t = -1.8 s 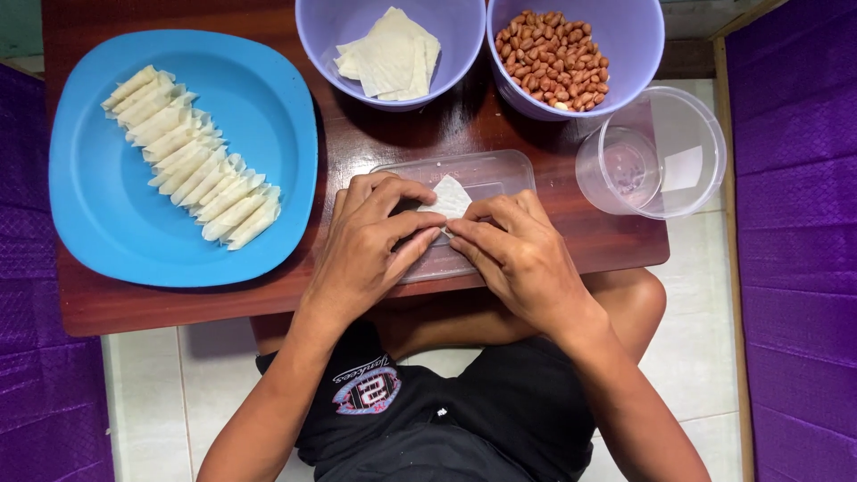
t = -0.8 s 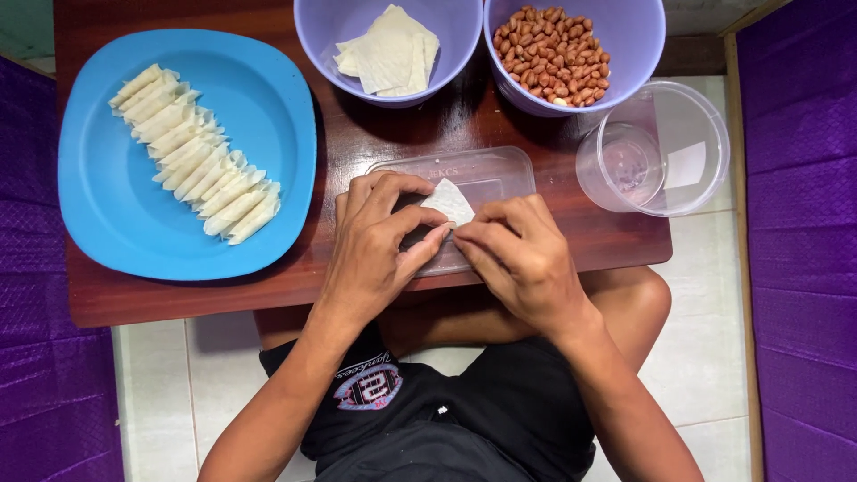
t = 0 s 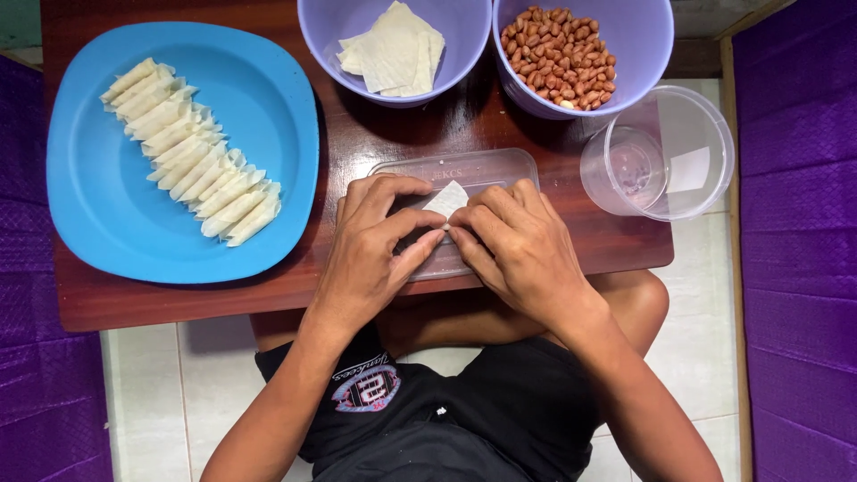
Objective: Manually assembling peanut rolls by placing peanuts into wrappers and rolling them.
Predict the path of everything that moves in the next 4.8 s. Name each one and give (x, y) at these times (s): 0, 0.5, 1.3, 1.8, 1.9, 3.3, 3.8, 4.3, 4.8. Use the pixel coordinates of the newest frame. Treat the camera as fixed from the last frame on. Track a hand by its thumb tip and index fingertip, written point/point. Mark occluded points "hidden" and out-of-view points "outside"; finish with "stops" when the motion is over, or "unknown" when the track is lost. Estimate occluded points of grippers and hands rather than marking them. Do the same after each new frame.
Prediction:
left hand: (445, 233)/(446, 223) (447, 228)/(446, 223) (453, 230)/(449, 222) (452, 230)/(449, 225) (452, 229)/(449, 224) (451, 224)/(447, 219) (451, 223)/(447, 213) (452, 226)/(448, 216) (425, 199)/(442, 190)

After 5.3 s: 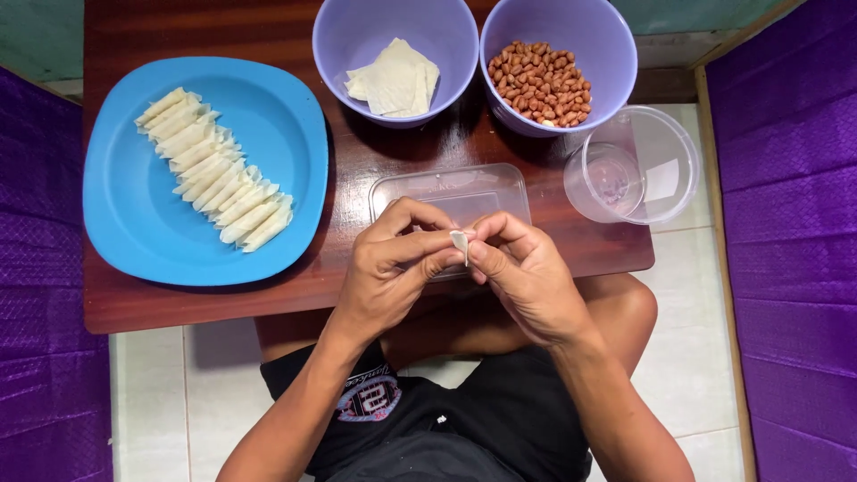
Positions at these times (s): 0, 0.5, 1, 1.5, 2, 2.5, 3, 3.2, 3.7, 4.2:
small white peanut roll wrapper: (461, 246) (454, 238) (451, 239) (455, 265) (456, 263) (480, 249) (468, 249) (454, 247) (281, 225) (252, 232)
left hand: (462, 255)/(469, 239) (459, 249)/(458, 239) (465, 253)/(455, 239) (474, 293)/(466, 240) (466, 279)/(468, 253) (485, 277)/(483, 261) (464, 272)/(461, 273) (422, 290)/(421, 282) (181, 277)/(170, 260) (193, 247)/(192, 244)
right hand: (469, 247)/(468, 245) (464, 247)/(464, 237) (468, 250)/(458, 244) (465, 278)/(452, 270) (470, 275)/(461, 276) (487, 254)/(469, 256) (465, 256)/(447, 255) (442, 253)/(425, 254) (254, 233)/(251, 234) (219, 218)/(232, 225)

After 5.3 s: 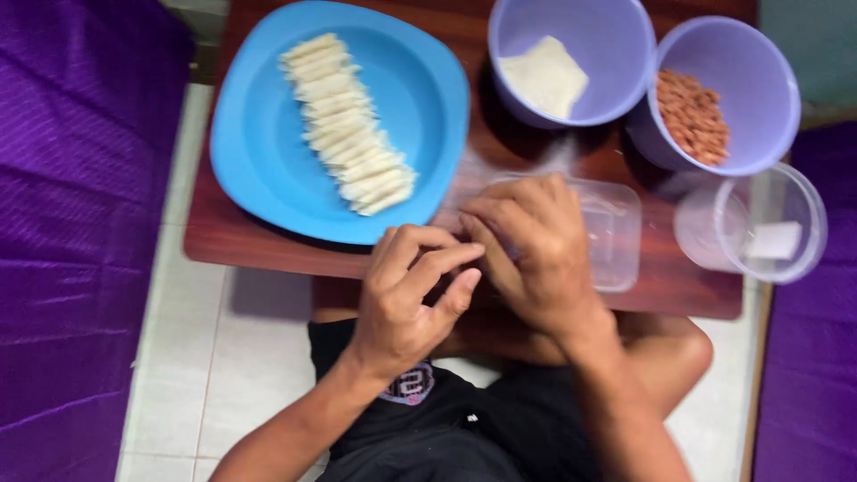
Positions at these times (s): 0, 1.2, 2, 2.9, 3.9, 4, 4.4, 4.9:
purple bowl of wrappers: (570, 51) (570, 51) (570, 51) (568, 46) (564, 109) (565, 109) (580, 104) (604, 58)
left hand: (476, 274)/(478, 250) (576, 253)/(573, 248) (567, 250)/(558, 247) (553, 102)/(569, 84) (551, 91)/(552, 108) (546, 93)/(547, 112) (560, 111)/(551, 124) (560, 113)/(571, 81)
right hand: (468, 224)/(467, 211) (525, 272)/(533, 286) (545, 295)/(551, 290) (563, 132)/(573, 93) (556, 187)/(550, 178) (556, 187)/(550, 178) (562, 185)/(556, 176) (581, 153)/(592, 129)

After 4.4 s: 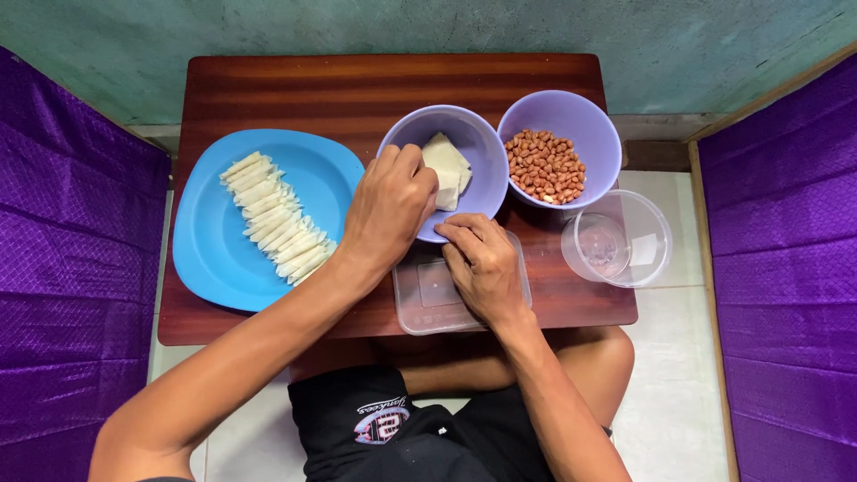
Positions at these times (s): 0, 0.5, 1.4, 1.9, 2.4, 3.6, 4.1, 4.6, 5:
purple bowl of wrappers: (443, 173) (431, 147) (431, 147) (431, 147) (431, 147) (431, 147) (431, 147) (427, 144) (430, 140)
thin white square wrapper: hidden (429, 185) (436, 213) (445, 212) (452, 222) (466, 270) (466, 277) (466, 277) (475, 271)
cream square wrapper: hidden (423, 180) (426, 210) (427, 213) (431, 171) stops
left hand: (430, 181)/(424, 192) (411, 189)/(411, 166) (439, 213)/(441, 185) (430, 193)/(437, 203) (414, 132)/(421, 147) (422, 266)/(439, 245) (440, 232)/(427, 195) (434, 205)/(426, 190) (466, 295)/(453, 252)
right hand: (444, 237)/(436, 231) (438, 214)/(441, 195) (446, 201)/(446, 196) (448, 213)/(445, 215) (470, 239)/(467, 241) (484, 286)/(477, 256) (527, 229)/(537, 191) (526, 209)/(530, 192) (493, 265)/(490, 252)

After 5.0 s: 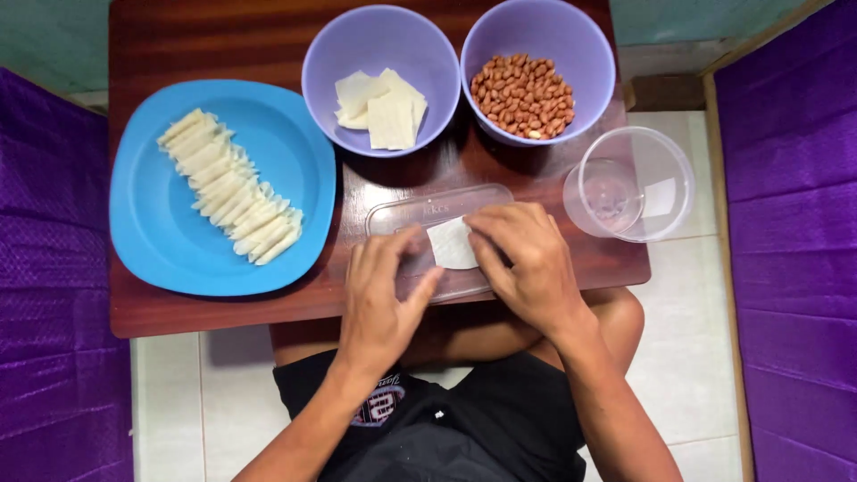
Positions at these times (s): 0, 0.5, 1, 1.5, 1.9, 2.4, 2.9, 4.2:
thin white square wrapper: (453, 244) (447, 236) (471, 236) (441, 239) (449, 250) (444, 248) (455, 246) (456, 242)
left hand: (442, 271)/(422, 225) (452, 252)/(429, 216) (463, 250)/(464, 242) (462, 248)/(451, 242) (444, 235)/(445, 233) (436, 228)/(440, 230) (447, 232)/(453, 231) (443, 232)/(448, 253)
right hand: (469, 235)/(464, 221) (466, 232)/(467, 226) (461, 240)/(467, 200) (459, 247)/(457, 234) (468, 246)/(467, 238) (460, 244)/(459, 240) (463, 244)/(464, 237) (462, 247)/(464, 246)

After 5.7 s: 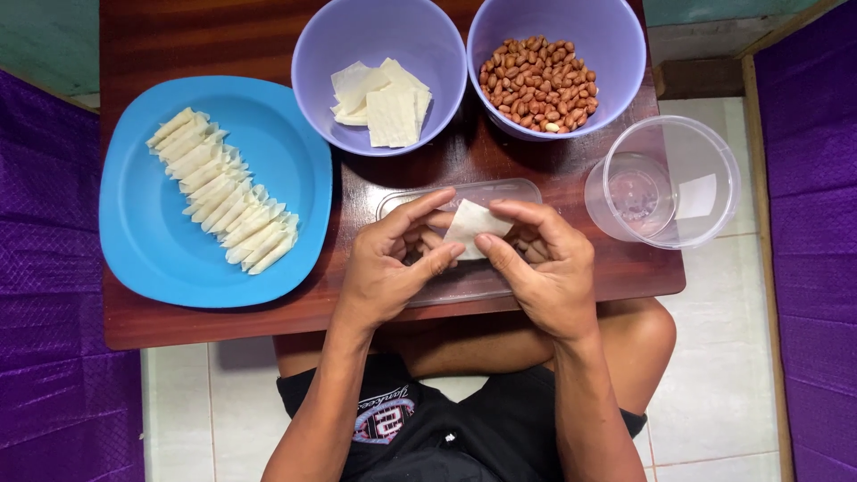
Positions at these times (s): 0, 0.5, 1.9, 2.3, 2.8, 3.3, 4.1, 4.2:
thin white square wrapper: (474, 229) (455, 240) (455, 236) (463, 236) stops
left hand: (462, 251)/(450, 188) (446, 229)/(447, 193) (425, 232)/(443, 214) (443, 238)/(444, 223) (479, 152)/(480, 145) (511, 73)/(504, 34) (501, 87)/(502, 44) (501, 87)/(502, 44)
right hand: (480, 245)/(491, 205) (462, 255)/(466, 204) (467, 243)/(465, 234) (469, 248)/(475, 248) (566, 142)/(550, 137) (524, 105)/(517, 81) (599, 5)/(566, 15) (604, 18)/(581, 35)

